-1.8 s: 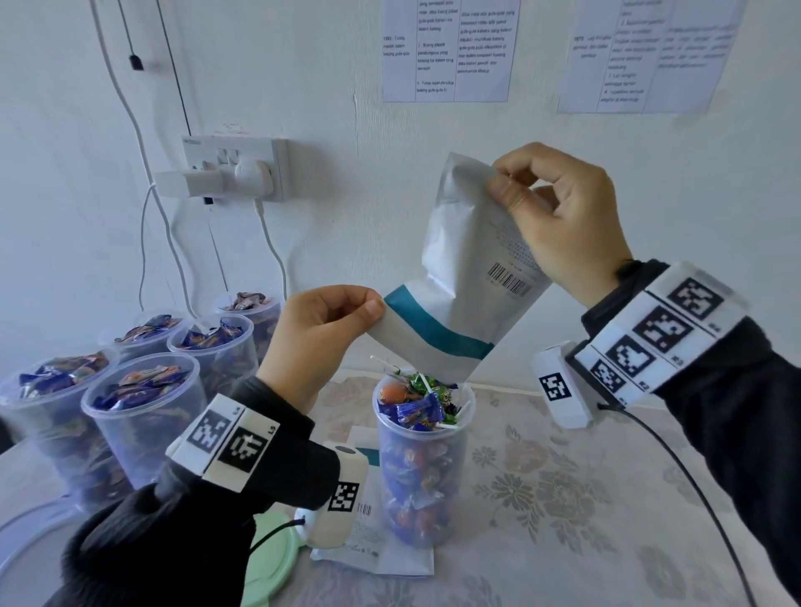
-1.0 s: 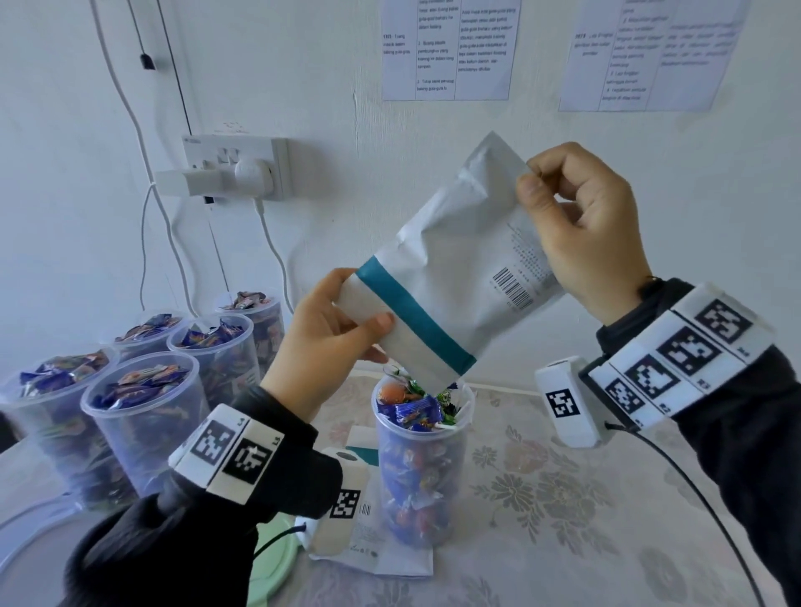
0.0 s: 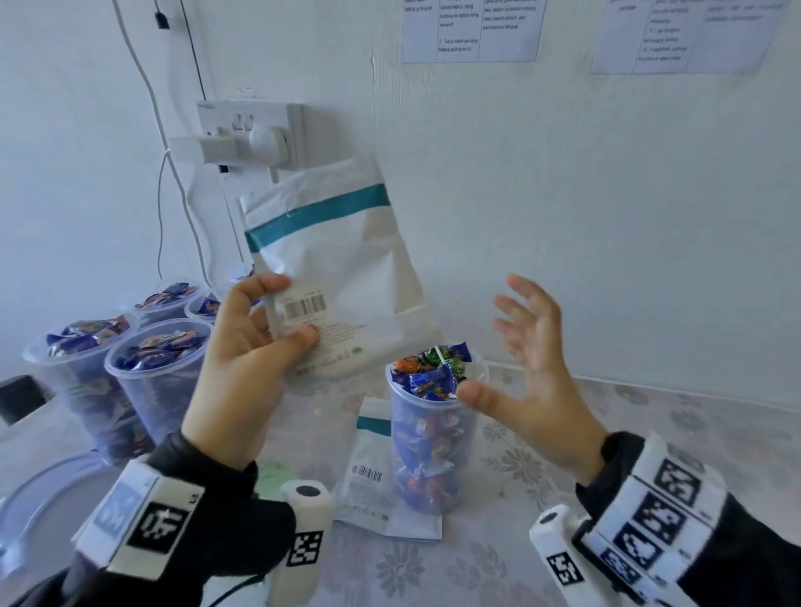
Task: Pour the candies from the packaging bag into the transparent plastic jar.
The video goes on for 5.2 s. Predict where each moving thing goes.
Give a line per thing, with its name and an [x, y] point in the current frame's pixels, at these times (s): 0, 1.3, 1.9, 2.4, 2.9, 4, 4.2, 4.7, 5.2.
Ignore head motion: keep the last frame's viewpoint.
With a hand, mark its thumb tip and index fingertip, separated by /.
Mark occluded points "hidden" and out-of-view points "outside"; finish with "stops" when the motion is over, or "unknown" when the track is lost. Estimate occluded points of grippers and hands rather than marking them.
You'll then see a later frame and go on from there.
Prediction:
white packaging bag with teal stripe: [338, 269] [368, 463] [395, 464] stops
transparent plastic jar of candies and lollipops: [433, 433] [426, 423] [422, 428] [421, 430] [421, 428] [421, 432] [424, 434] [519, 445] [557, 465]
yellow-orange wrapped lollipop: hidden hidden hidden hidden [449, 321] [462, 368] [469, 370] [581, 381] [628, 407]
left hand: [310, 330]/[292, 290] [373, 454]/[388, 395] [410, 417]/[379, 357] [409, 416]/[377, 363] [408, 417]/[378, 362] [409, 419]/[382, 362] [420, 420]/[389, 361] [523, 426]/[485, 363] [572, 449]/[532, 382]
right hand: [465, 394]/[505, 279] [435, 441]/[461, 342] [479, 419]/[451, 374] [452, 375]/[451, 385] [443, 316]/[453, 311] [486, 428]/[455, 361] [451, 449]/[462, 351] [562, 464]/[570, 357] [593, 482]/[621, 382]

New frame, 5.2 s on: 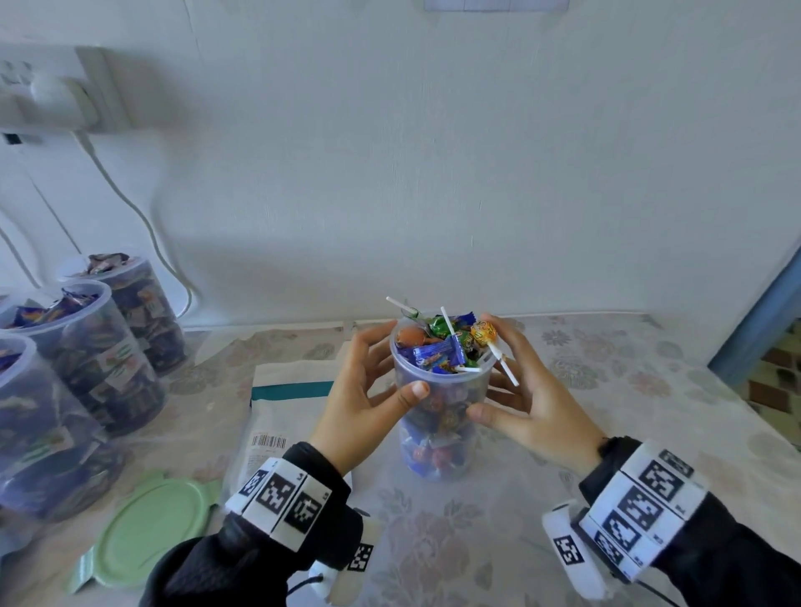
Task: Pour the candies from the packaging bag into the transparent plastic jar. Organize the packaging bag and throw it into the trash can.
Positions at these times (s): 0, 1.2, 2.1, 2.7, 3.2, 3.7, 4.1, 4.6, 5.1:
white packaging bag with teal stripe: [285, 419] [276, 440] outside outside outside outside outside outside outside
white packaging bag with teal stripe: hidden [286, 512] [151, 514] hidden hidden hidden hidden hidden hidden
left hand: [434, 384]/[402, 331] [255, 468]/[253, 437] outside/[58, 576] outside outside outside outside outside outside
right hand: [462, 409]/[478, 315] [309, 451]/[322, 406] outside/[255, 573] outside outside outside outside outside outside

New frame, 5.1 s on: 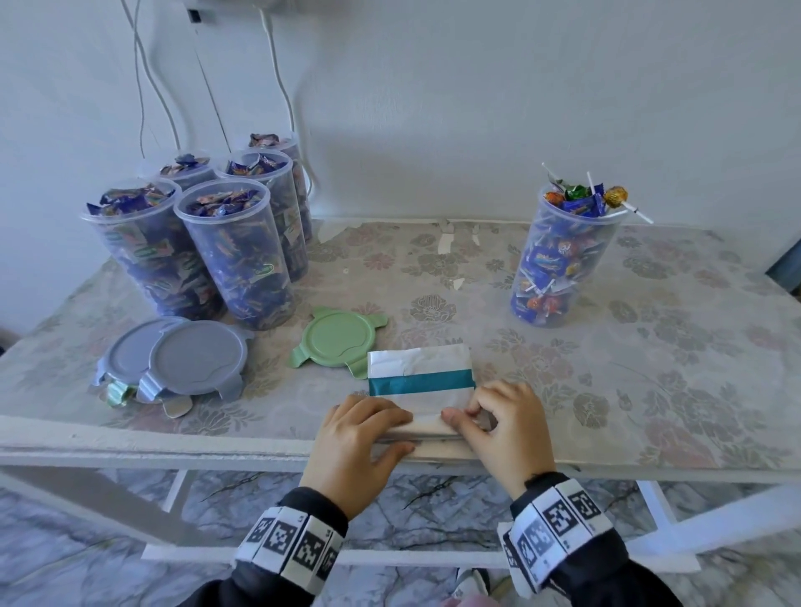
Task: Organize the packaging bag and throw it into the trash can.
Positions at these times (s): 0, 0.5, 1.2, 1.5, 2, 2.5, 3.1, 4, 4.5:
white packaging bag with teal stripe: [422, 392] [421, 399] [418, 398] [417, 413] [422, 411] [449, 404] [752, 562] outside outside
left hand: [411, 440]/[408, 421] [398, 411]/[400, 415] [398, 412]/[402, 409] [387, 410]/[399, 407] [398, 440]/[404, 416] [406, 414]/[421, 394] [686, 557]/[700, 530] outside outside
right hand: [446, 409]/[471, 421] [451, 399]/[453, 410] [442, 411]/[441, 402] [440, 403]/[439, 416] [427, 389]/[437, 389] [466, 412]/[469, 392] outside outside outside

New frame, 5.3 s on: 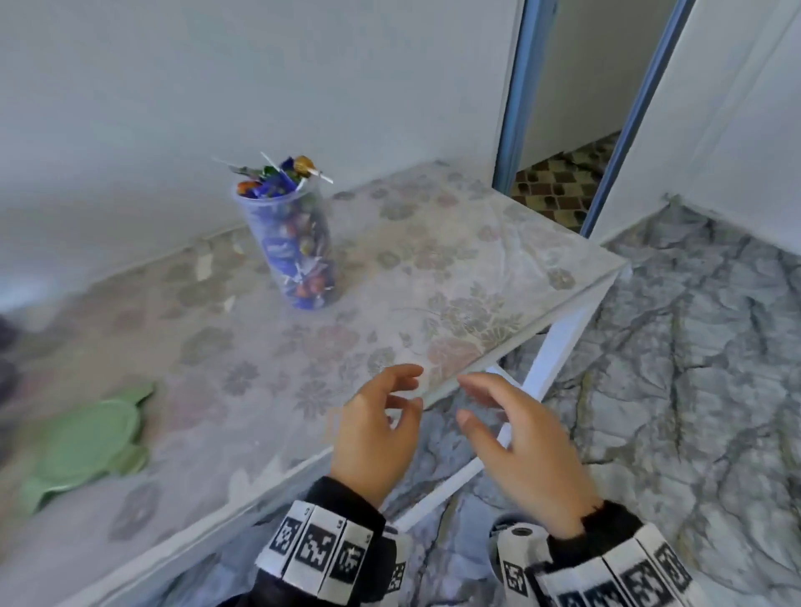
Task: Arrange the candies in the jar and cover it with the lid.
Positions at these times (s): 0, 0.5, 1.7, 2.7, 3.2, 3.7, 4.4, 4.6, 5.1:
transparent plastic jar of candies and lollipops: [290, 243] [290, 243] [232, 253] [158, 300] [159, 301] [159, 301] [151, 302] stops
yellow-orange wrapped lollipop: [304, 166] [304, 166] [245, 194] [169, 243] [145, 244] [160, 260] [126, 247] [155, 248] [169, 251]
left hand: [417, 395]/[431, 370] [289, 307]/[259, 276] [227, 230]/[171, 204] [117, 285]/[106, 244] [124, 296]/[108, 244] [125, 299]/[113, 247] [126, 299]/[109, 247] [122, 300]/[111, 251] [120, 298]/[105, 246]
right hand: [456, 412]/[448, 376] [361, 319]/[356, 285] [242, 193]/[232, 176] [130, 254]/[144, 253] [112, 224]/[124, 231] [139, 255]/[129, 244] [78, 254]/[81, 259] [129, 229]/[121, 223] [110, 240]/[82, 210]

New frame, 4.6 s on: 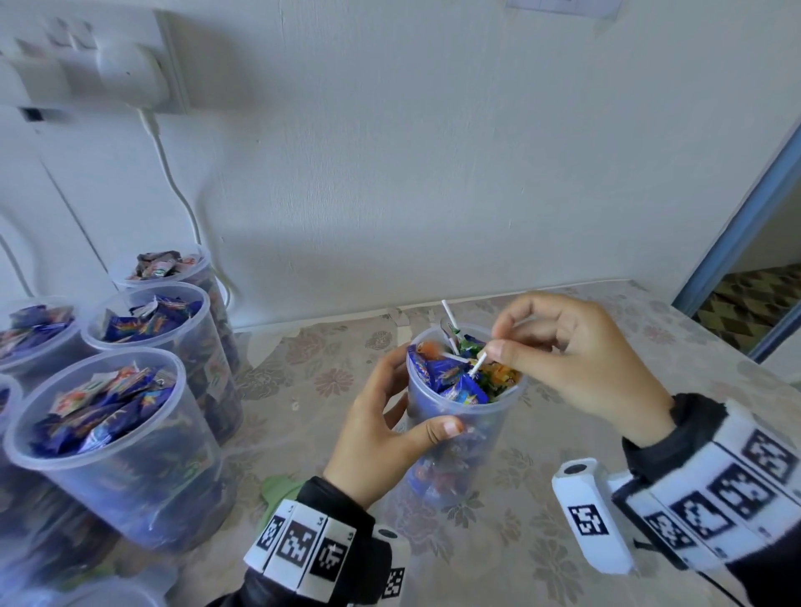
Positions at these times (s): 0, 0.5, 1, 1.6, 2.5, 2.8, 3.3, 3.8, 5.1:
transparent plastic jar of candies and lollipops: [456, 421] [457, 419] [457, 418] [456, 415] [460, 419] [458, 419] [462, 416] [477, 410] [500, 428]
green clip-on lid: [278, 492] [278, 492] [278, 492] [278, 492] [278, 492] [278, 492] [278, 492] [328, 529] [454, 361]
left hand: [463, 429]/[430, 353] [465, 427]/[430, 350] [473, 426]/[431, 345] [463, 425]/[429, 345] [466, 425]/[429, 350] [467, 428]/[428, 351] [459, 427]/[426, 343] [338, 565]/[358, 458] [534, 423]/[392, 368]
right hand: [484, 351]/[495, 351] [452, 352]/[430, 313] [450, 352]/[427, 340] [439, 387]/[463, 400] [470, 394]/[456, 379] [463, 397]/[443, 386] [466, 386]/[448, 363] [528, 358]/[474, 327] [520, 385]/[460, 337]

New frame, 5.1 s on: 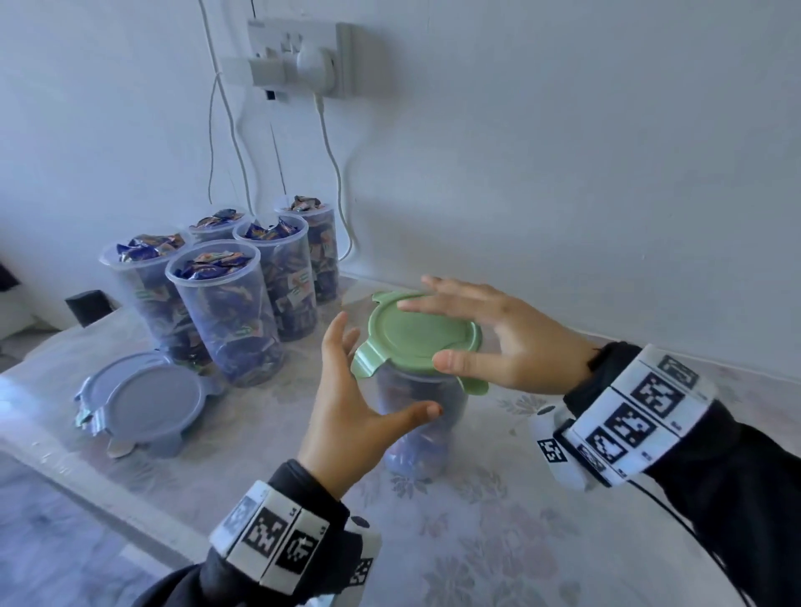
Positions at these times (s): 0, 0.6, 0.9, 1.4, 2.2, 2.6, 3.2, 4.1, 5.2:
transparent plastic jar of candies and lollipops: [419, 403] [426, 402] [424, 401] [429, 398] [449, 391] [449, 392] [472, 406] [490, 407] [498, 406]
green clip-on lid: [422, 334] [432, 336] [423, 333] [422, 334] [451, 326] [450, 329] [482, 341] [487, 335] [518, 339]
left hand: [444, 412]/[357, 310] [433, 400]/[399, 332] [428, 396]/[397, 328] [425, 395]/[395, 326] [465, 396]/[417, 315] [459, 396]/[420, 315] [479, 405]/[440, 323] [505, 423]/[456, 331] [508, 423]/[479, 310]
right hand: [427, 361]/[399, 299] [439, 379]/[382, 310] [444, 391]/[359, 313] [423, 383]/[370, 304] [472, 378]/[391, 311] [457, 379]/[391, 307] [480, 384]/[417, 305] [435, 357]/[496, 323] [526, 406]/[498, 286]

